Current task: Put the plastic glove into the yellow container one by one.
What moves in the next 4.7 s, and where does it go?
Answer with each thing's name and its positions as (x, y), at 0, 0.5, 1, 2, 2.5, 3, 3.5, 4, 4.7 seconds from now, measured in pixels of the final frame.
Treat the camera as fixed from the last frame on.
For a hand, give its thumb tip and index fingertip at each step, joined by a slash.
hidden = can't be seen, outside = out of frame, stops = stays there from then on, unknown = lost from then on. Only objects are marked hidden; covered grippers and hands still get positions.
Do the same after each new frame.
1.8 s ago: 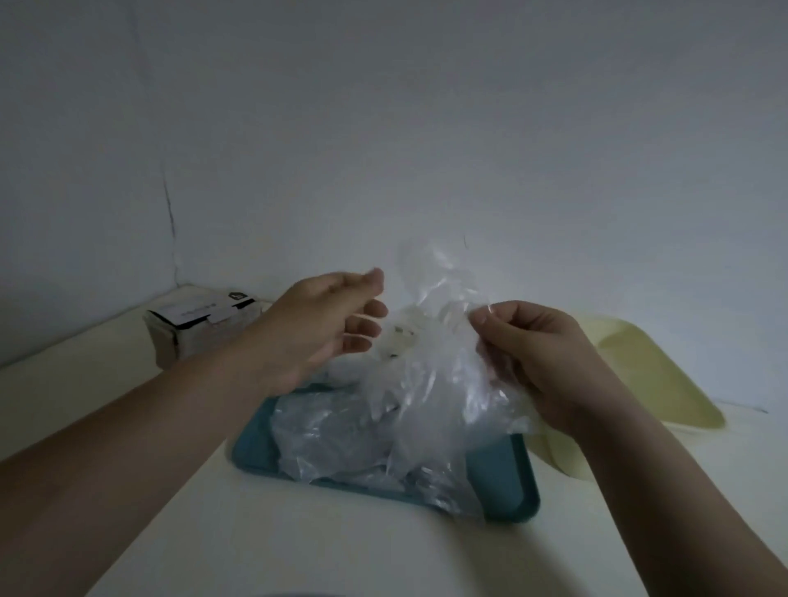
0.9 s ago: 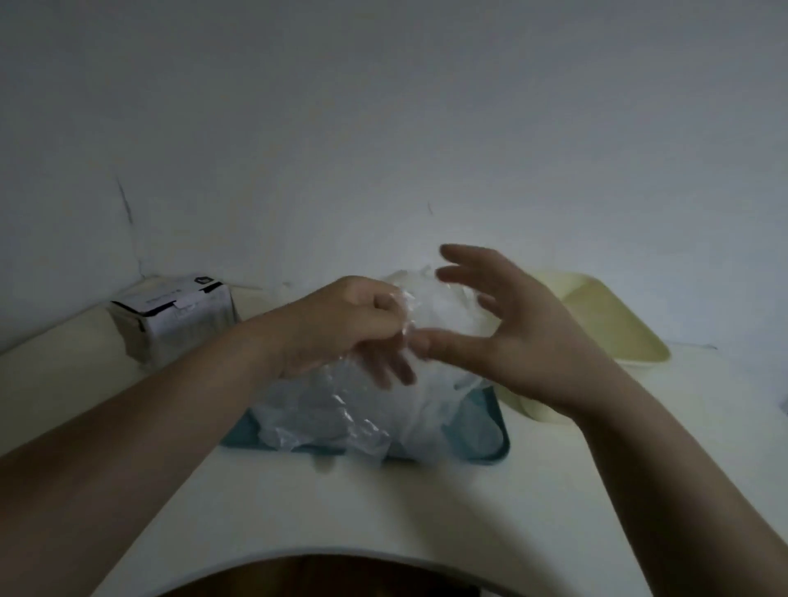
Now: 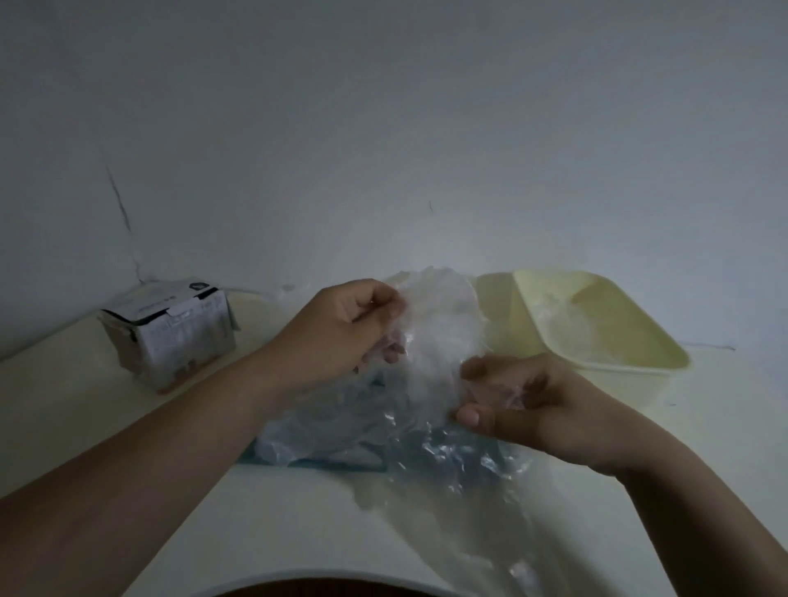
clear plastic glove: (474, 474) (456, 395) (448, 407) (457, 373) (471, 302) (577, 278) (578, 341) hidden hidden
clear plastic glove: (376, 388) (396, 395) (412, 395) (427, 373) (448, 312) (558, 277) (574, 341) hidden hidden
clear plastic glove: hidden hidden hidden hidden (413, 474) (413, 474) (413, 474) (413, 474) (361, 370)
left hand: (398, 305)/(401, 320) (404, 288)/(422, 334) (390, 292)/(402, 306) (433, 333)/(431, 333) (450, 250)/(454, 266) (554, 261)/(552, 260) (554, 296)/(543, 258) (500, 436)/(448, 415) (376, 362)/(376, 328)
right hand: (459, 415)/(471, 431) (501, 357)/(488, 360) (462, 365)/(455, 370) (481, 308)/(492, 337) (569, 269)/(579, 282) (614, 262)/(610, 248) (560, 315)/(548, 295) (557, 315)/(545, 302) (388, 326)/(378, 334)

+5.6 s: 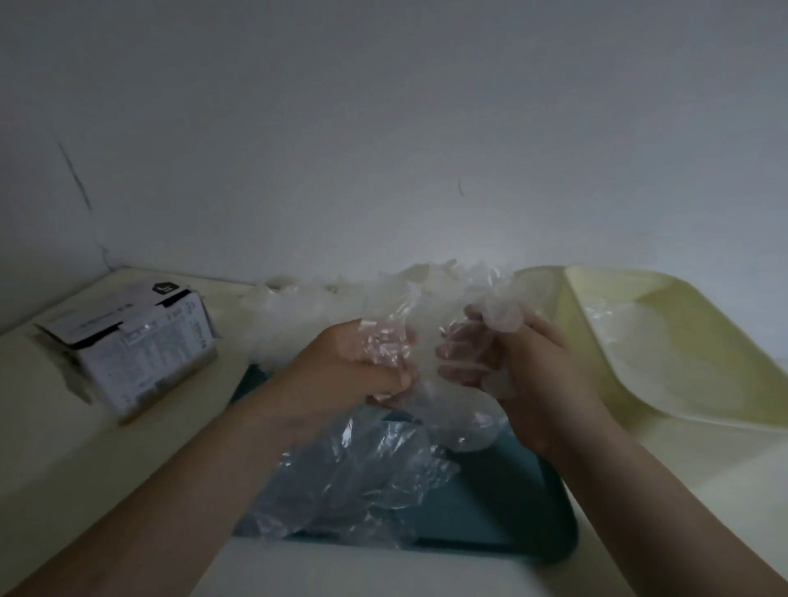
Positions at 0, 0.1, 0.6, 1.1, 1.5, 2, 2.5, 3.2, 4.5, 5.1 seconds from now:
clear plastic glove: (437, 357) (442, 368) (397, 354) (433, 459) (426, 463) (423, 453) (415, 381) (499, 305) (603, 349) hidden
clear plastic glove: (351, 468) (351, 468) (351, 468) (290, 466) (312, 463) (335, 424) (370, 366) (484, 313) (617, 351) hidden
clear plastic glove: hidden hidden hidden hidden hidden hidden hidden (355, 465) (355, 465) (365, 446)
left hand: (413, 386)/(415, 350) (412, 396)/(414, 351) (346, 320)/(348, 320) (319, 392)/(296, 398) (306, 409)/(306, 413) (360, 357)/(355, 351) (350, 271)/(343, 280) (493, 238)/(508, 257) (591, 266)/(593, 270) (423, 493)/(400, 481)
right hand: (477, 314)/(462, 321) (474, 319)/(460, 330) (499, 330)/(495, 294) (410, 390)/(422, 415) (399, 401)/(411, 428) (406, 410)/(398, 412) (447, 340)/(452, 359) (677, 258)/(663, 276) (610, 379)/(599, 371) (460, 354)/(423, 338)

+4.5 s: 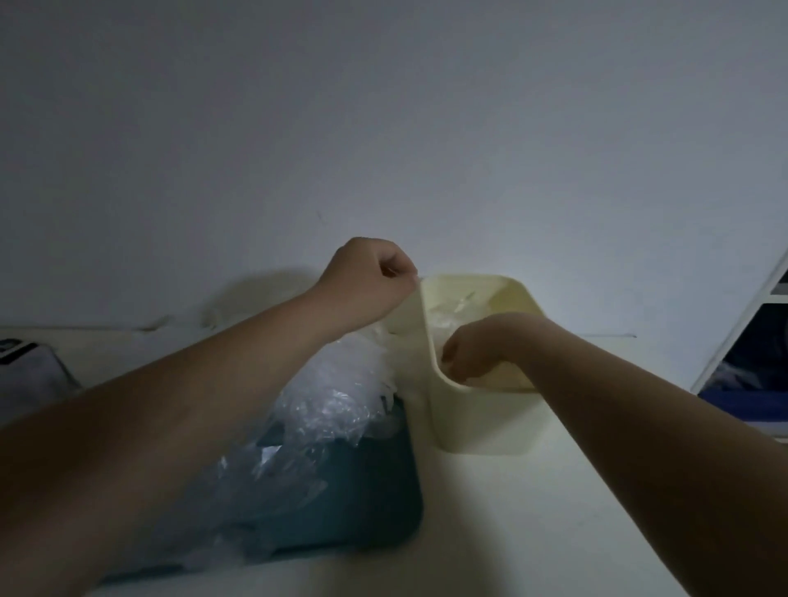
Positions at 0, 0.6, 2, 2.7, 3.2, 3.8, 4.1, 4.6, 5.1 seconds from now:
clear plastic glove: (240, 492) (236, 469) (222, 432) (302, 449) (427, 342) (482, 318) (484, 349) (465, 330) hidden
clear plastic glove: hidden hidden (141, 545) (193, 502) (259, 403) (468, 309) (479, 347) (462, 329) hidden
left hand: (413, 276)/(416, 279) (284, 502)/(262, 496) (165, 421)/(163, 408) (154, 507)/(105, 516) (289, 307)/(306, 303) (465, 236)/(462, 234) (477, 302)/(480, 297) (445, 281)/(442, 273) (320, 366)/(319, 362)
right hand: (456, 369)/(456, 364) (301, 366)/(271, 357) (271, 310)/(298, 271) (254, 385)/(280, 404) (433, 238)/(429, 255) (491, 270)/(499, 250) (501, 275)/(496, 279) (444, 377)/(443, 365) (352, 311)/(323, 298)

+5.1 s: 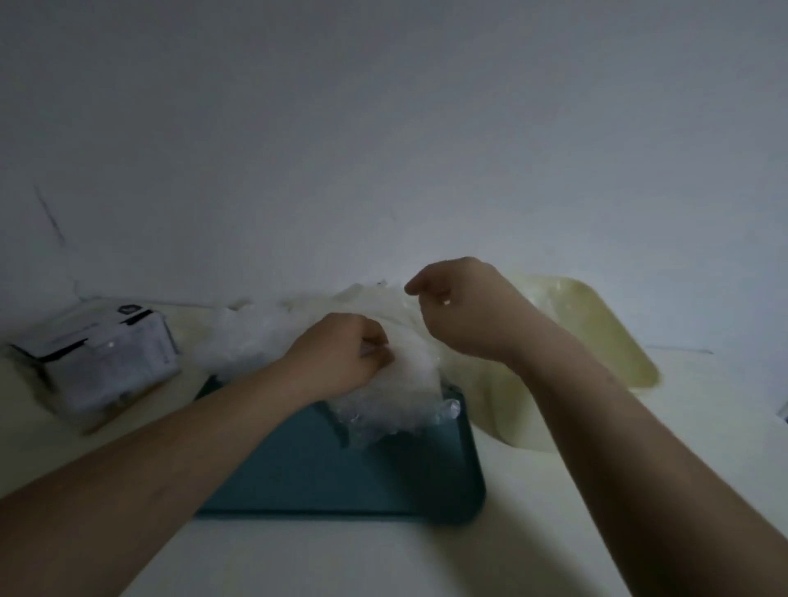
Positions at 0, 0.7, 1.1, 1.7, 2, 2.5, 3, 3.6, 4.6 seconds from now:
clear plastic glove: (394, 363) (355, 297) (346, 306) (256, 325) (360, 366) (404, 440) (415, 469) (402, 300) (466, 227)
clear plastic glove: hidden hidden hidden hidden hidden (353, 344) (344, 326) (395, 312) (441, 246)
left hand: (392, 350)/(389, 347) (364, 302)/(348, 285) (324, 279)/(321, 283) (320, 227)/(323, 239) (375, 276)/(373, 276) (336, 324)/(352, 307) (325, 296)/(334, 300) (377, 271)/(373, 275) (441, 208)/(454, 215)
right hand: (432, 298)/(403, 286) (393, 302)/(384, 295) (408, 320)/(392, 316) (347, 271)/(362, 230) (405, 316)/(389, 312) (407, 351)/(414, 375) (411, 360)/(403, 375) (457, 277)/(445, 296) (538, 270)/(540, 277)

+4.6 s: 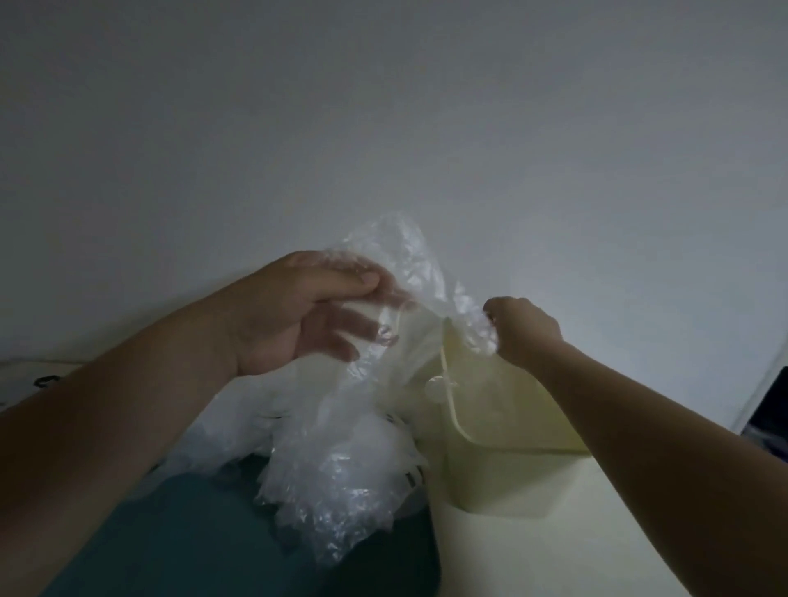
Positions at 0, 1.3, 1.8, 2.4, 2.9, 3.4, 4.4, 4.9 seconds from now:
clear plastic glove: (406, 295) (499, 420) (499, 420) hidden hidden hidden hidden hidden
clear plastic glove: (388, 308) (492, 416) hidden hidden hidden hidden hidden hidden
clear plastic glove: hidden hidden (337, 392) (379, 344) (331, 389) (412, 412) (460, 371) (448, 415)
clear plastic glove: hidden hidden hidden hidden hidden (339, 459) (359, 360) (394, 382)
left hand: (377, 284)/(390, 289) (409, 419)/(389, 402) (327, 376)/(323, 401) (302, 276)/(340, 337) (316, 352)/(307, 354) (341, 468)/(340, 439) (339, 307)/(327, 337) (345, 268)/(371, 314)
right hand: (486, 324)/(488, 330) (462, 414)/(469, 382) (355, 359)/(351, 343) (400, 340)/(402, 352) (413, 313)/(407, 322) (379, 367)/(394, 371) (476, 315)/(441, 308) (439, 349)/(428, 370)

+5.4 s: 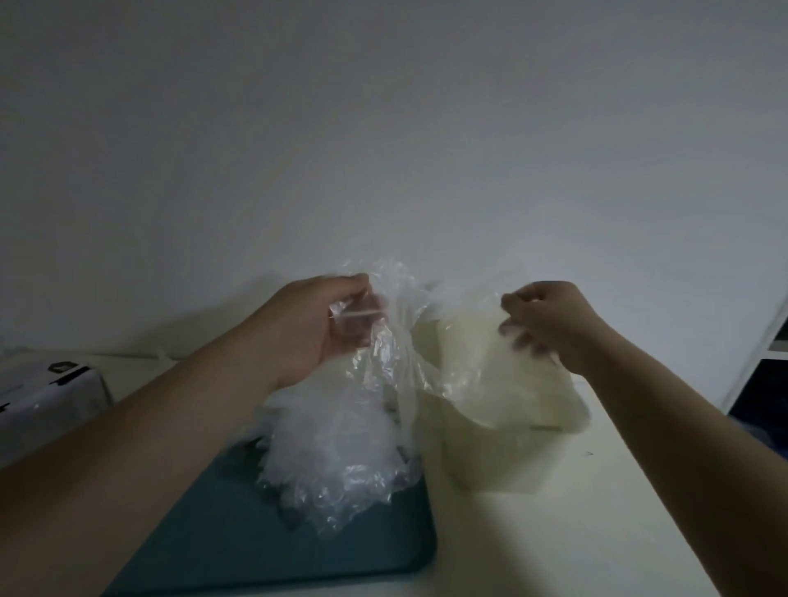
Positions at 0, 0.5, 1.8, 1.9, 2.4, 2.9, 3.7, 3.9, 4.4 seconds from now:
clear plastic glove: (462, 345) (476, 351) (487, 403) hidden hidden hidden hidden hidden hidden
clear plastic glove: (406, 338) (459, 351) (487, 403) hidden hidden hidden hidden hidden hidden
clear plastic glove: hidden hidden (379, 435) (363, 437) (257, 370) (323, 376) (370, 447) (427, 491) (391, 495)
clear plastic glove: hidden hidden hidden hidden hidden hidden (284, 454) (284, 454) (279, 381)
left hand: (371, 282)/(374, 292) (461, 289)/(459, 287) (375, 443)/(360, 414) (358, 446)/(350, 425) (306, 298)/(307, 290) (304, 272)/(326, 310) (352, 316)/(353, 348) (354, 427)/(353, 395) (311, 327)/(316, 339)
right hand: (509, 301)/(508, 314) (506, 317)/(509, 303) (455, 362)/(440, 337) (411, 352)/(392, 329) (344, 356)/(371, 299) (350, 334)/(360, 357) (344, 384)/(351, 396) (378, 399)/(386, 419) (369, 412)/(362, 433)

